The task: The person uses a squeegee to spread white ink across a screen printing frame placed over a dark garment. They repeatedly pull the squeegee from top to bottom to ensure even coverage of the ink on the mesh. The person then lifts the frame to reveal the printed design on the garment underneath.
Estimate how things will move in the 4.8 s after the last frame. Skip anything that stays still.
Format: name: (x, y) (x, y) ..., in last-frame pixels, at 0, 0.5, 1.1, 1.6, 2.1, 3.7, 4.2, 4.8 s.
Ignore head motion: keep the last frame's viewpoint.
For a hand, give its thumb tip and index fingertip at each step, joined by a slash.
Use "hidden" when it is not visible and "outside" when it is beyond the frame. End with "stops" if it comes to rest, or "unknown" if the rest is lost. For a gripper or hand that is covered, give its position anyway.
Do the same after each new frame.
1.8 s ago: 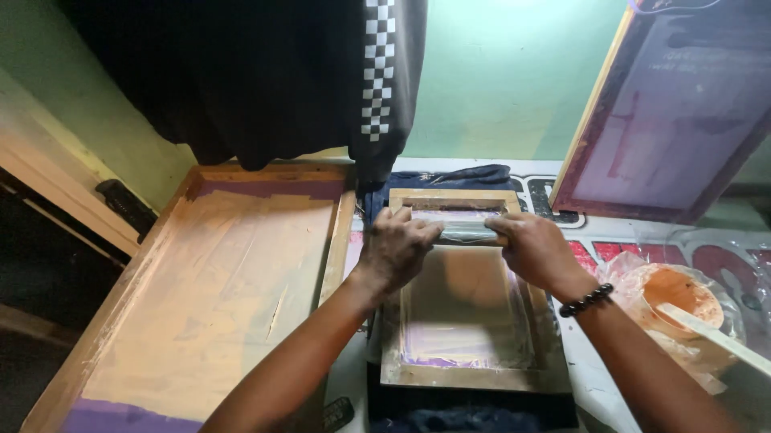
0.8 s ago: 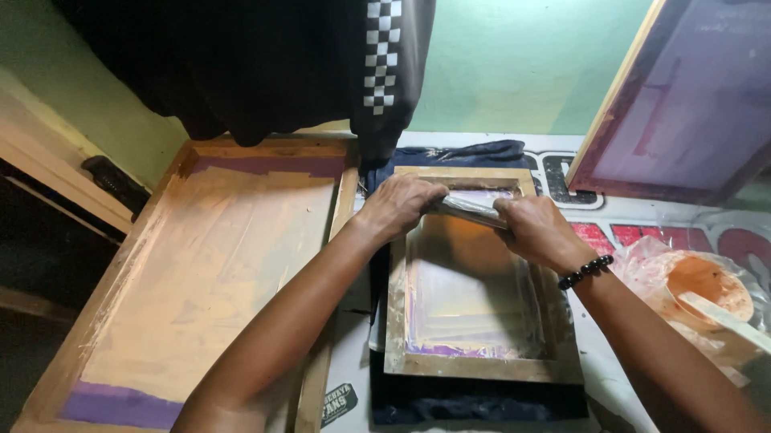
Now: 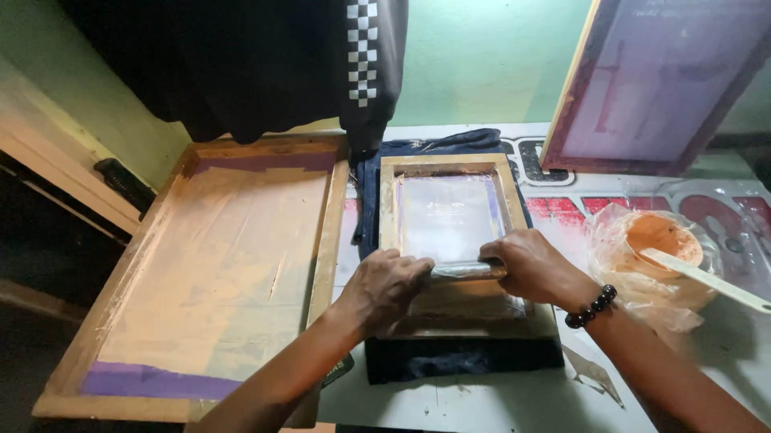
metal-handled squeegee: (464, 272) (448, 192) (442, 213) (456, 284) (520, 234) (527, 250) stops
small wooden screen printing frame: (455, 241) (455, 241) (455, 241) (455, 241) (455, 241) (451, 258) (456, 245) (457, 242)
left hand: (418, 294)/(427, 273) (412, 197)/(418, 183) (406, 219)/(409, 204) (417, 297)/(424, 263) (404, 263)/(399, 221) (389, 303)/(369, 301) (383, 291)/(380, 294) (382, 283)/(384, 291)
right hand: (505, 279)/(489, 267) (480, 203)/(477, 185) (473, 230)/(472, 215) (491, 294)/(485, 279) (525, 248)/(527, 237) (563, 331)/(560, 353) (585, 317)/(566, 317) (571, 357)/(567, 319)

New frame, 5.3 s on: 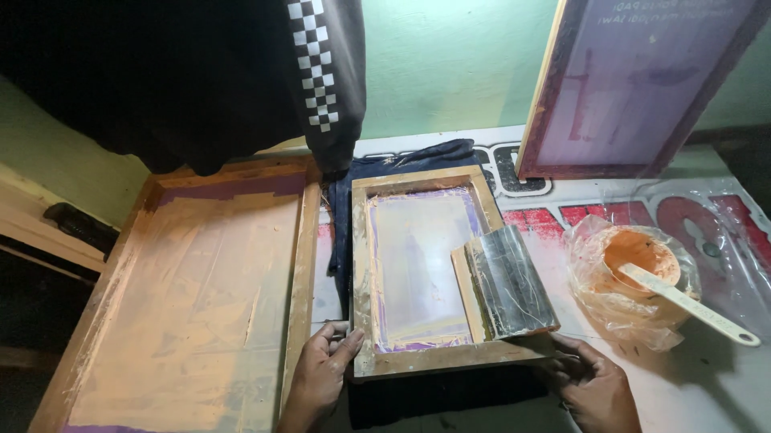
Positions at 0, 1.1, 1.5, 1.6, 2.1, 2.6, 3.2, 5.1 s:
left hand: (360, 333)/(359, 334) (358, 331)/(356, 326) (357, 332)/(354, 324) (358, 331)/(355, 324) (358, 333)/(355, 325) (361, 335)/(360, 331) (364, 339)/(360, 331) (360, 195)/(366, 181)
right hand: (548, 374)/(550, 335) (536, 376)/(533, 347) (551, 381)/(549, 348) (550, 364)/(536, 345) (544, 342)/(535, 330) (548, 344)/(534, 342) (557, 343)/(543, 345) unknown

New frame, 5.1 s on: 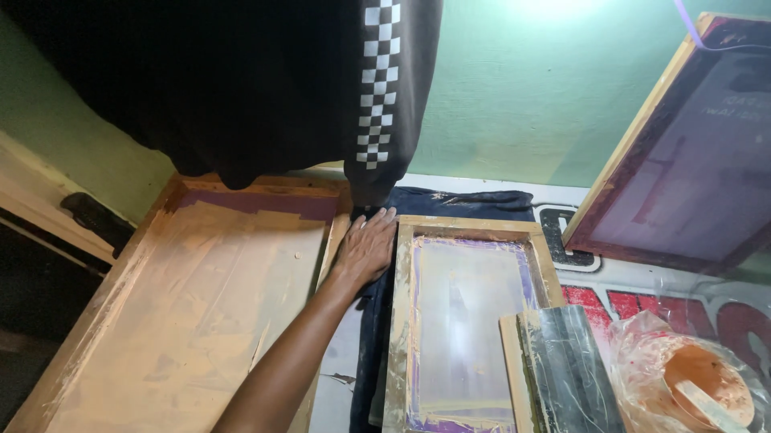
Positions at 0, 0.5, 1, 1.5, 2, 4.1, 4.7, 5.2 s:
metal-handled squeegee: (558, 373) (558, 373) (558, 373) (558, 373) (558, 373) (536, 323) (538, 318) (506, 239)
small wooden screen printing frame: hidden hidden (477, 294) (477, 275) (479, 275) (474, 291) stops
left hand: (392, 236)/(400, 221) (397, 219)/(405, 203) (395, 215)/(407, 195) (389, 230)/(390, 205) (387, 300)/(395, 305) unknown

